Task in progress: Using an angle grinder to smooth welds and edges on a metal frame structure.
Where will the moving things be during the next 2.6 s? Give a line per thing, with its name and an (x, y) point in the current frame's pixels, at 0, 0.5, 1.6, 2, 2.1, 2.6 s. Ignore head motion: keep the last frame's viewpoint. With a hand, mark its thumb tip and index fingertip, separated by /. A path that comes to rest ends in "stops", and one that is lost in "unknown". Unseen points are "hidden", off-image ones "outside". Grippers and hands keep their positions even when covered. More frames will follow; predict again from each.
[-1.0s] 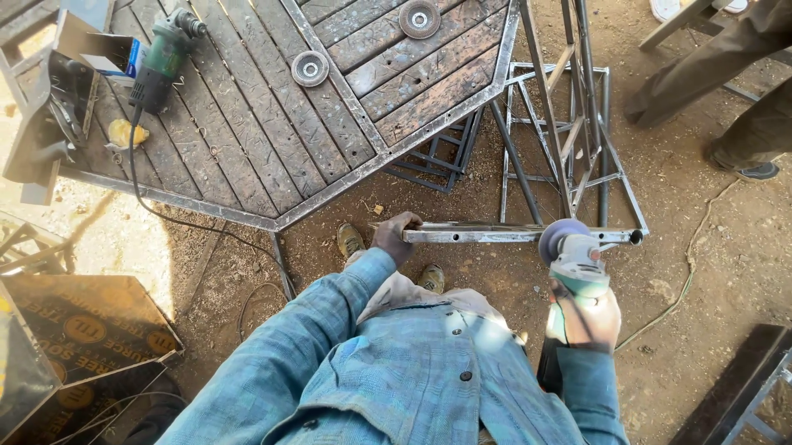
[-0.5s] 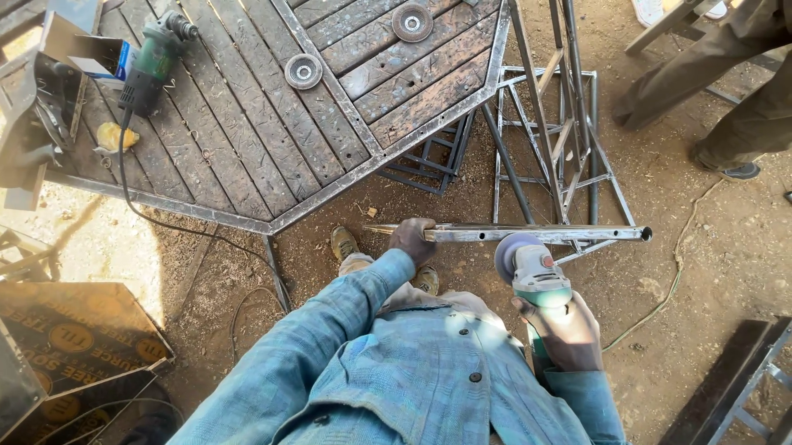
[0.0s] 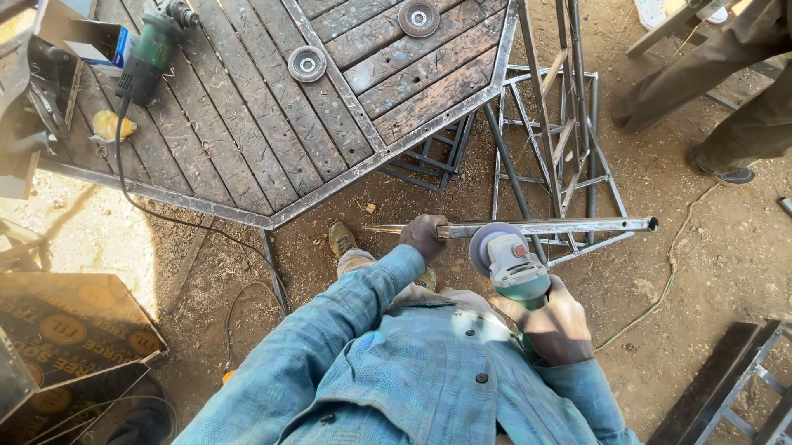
white and teal angle grinder: (515, 269) (498, 259) stops
right hand: (498, 300)/(532, 284) (479, 296)/(514, 275) (473, 295)/(510, 276) (469, 291)/(508, 268) (471, 294)/(510, 272) (475, 288)/(509, 273)

